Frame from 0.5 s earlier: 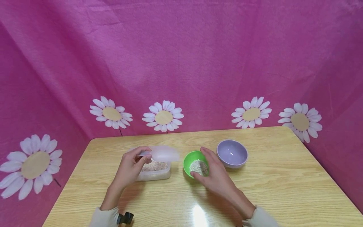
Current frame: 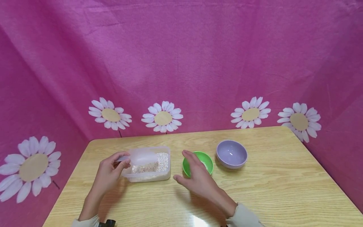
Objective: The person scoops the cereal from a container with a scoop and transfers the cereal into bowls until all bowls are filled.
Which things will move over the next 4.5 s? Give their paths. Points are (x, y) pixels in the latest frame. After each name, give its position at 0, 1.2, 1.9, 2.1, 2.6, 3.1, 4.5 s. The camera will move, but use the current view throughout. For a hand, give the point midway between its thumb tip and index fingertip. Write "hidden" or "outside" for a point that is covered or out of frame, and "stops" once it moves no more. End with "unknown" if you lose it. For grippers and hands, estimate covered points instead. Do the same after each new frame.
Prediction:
translucent plastic scoop: (141, 157) (140, 166) (150, 165) (149, 164) (140, 158) (138, 155) (173, 154)
left hand: (135, 156) (138, 162) (148, 161) (146, 160) (137, 156) (134, 155) (168, 151)
right hand: (181, 161) (168, 161) (168, 160) (168, 161) (169, 159) (172, 158) (199, 157)

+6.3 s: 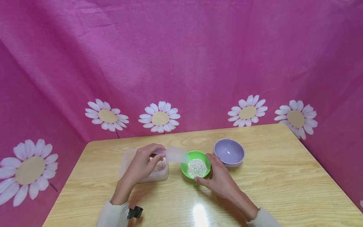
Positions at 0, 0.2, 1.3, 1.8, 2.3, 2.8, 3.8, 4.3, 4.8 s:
translucent plastic scoop: (174, 154) (165, 153) (132, 163) (131, 166) (142, 167) (149, 166) (141, 162) (136, 158) (152, 155)
left hand: (169, 152) (159, 152) (127, 159) (128, 162) (139, 163) (147, 163) (137, 159) (133, 156) (146, 154)
right hand: (202, 163) (201, 160) (175, 162) (166, 163) (166, 162) (166, 161) (170, 158) (176, 158) (188, 157)

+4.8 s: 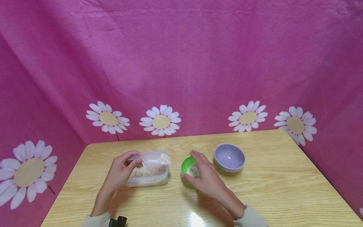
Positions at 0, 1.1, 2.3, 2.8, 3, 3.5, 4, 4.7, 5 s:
translucent plastic scoop: (153, 158) (182, 161) (176, 157) (160, 158) (149, 158) (135, 165) (132, 167) (139, 171) (141, 171)
left hand: (146, 157) (178, 157) (171, 154) (154, 155) (144, 157) (130, 161) (127, 163) (137, 166) (139, 166)
right hand: (189, 160) (202, 167) (204, 168) (197, 163) (188, 163) (172, 166) (166, 168) (166, 165) (166, 164)

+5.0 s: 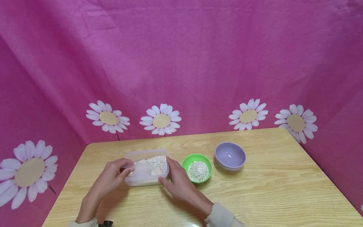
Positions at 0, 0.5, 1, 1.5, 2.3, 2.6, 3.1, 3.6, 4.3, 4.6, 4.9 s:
translucent plastic scoop: (142, 170) (149, 170) (143, 165) (135, 160) (158, 155) (169, 156) (179, 158) (180, 159) (177, 156) (165, 155) (146, 156)
left hand: (139, 165) (147, 166) (139, 163) (131, 159) (152, 154) (163, 153) (174, 155) (176, 155) (171, 153) (158, 153) (140, 154)
right hand: (167, 163) (167, 164) (168, 165) (174, 162) (192, 159) (200, 160) (205, 164) (205, 166) (205, 165) (199, 161) (187, 163)

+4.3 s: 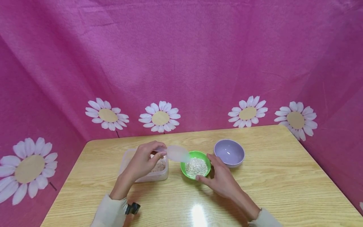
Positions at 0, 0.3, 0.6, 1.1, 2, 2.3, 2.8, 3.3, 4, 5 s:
translucent plastic scoop: (175, 154) (164, 153) (144, 153) (129, 163) (132, 167) (141, 166) (149, 166) (147, 165) (134, 158) (164, 153)
left hand: (170, 150) (157, 150) (138, 152) (125, 158) (131, 163) (139, 163) (147, 163) (143, 161) (129, 157) (158, 150)
right hand: (204, 162) (198, 158) (185, 160) (169, 164) (166, 162) (166, 161) (166, 161) (168, 162) (180, 158) (200, 159)

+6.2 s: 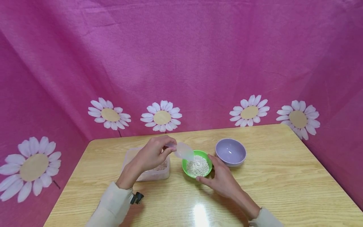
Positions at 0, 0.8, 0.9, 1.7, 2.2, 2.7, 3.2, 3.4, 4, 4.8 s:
translucent plastic scoop: (182, 150) (169, 150) (162, 150) (133, 158) (130, 159) (141, 163) (148, 165) (151, 165) (148, 164) (139, 158)
left hand: (179, 147) (163, 147) (156, 147) (128, 154) (129, 155) (139, 159) (145, 162) (148, 162) (144, 160) (134, 157)
right hand: (204, 163) (199, 157) (195, 156) (173, 160) (168, 162) (167, 161) (168, 160) (168, 160) (174, 161) (193, 157)

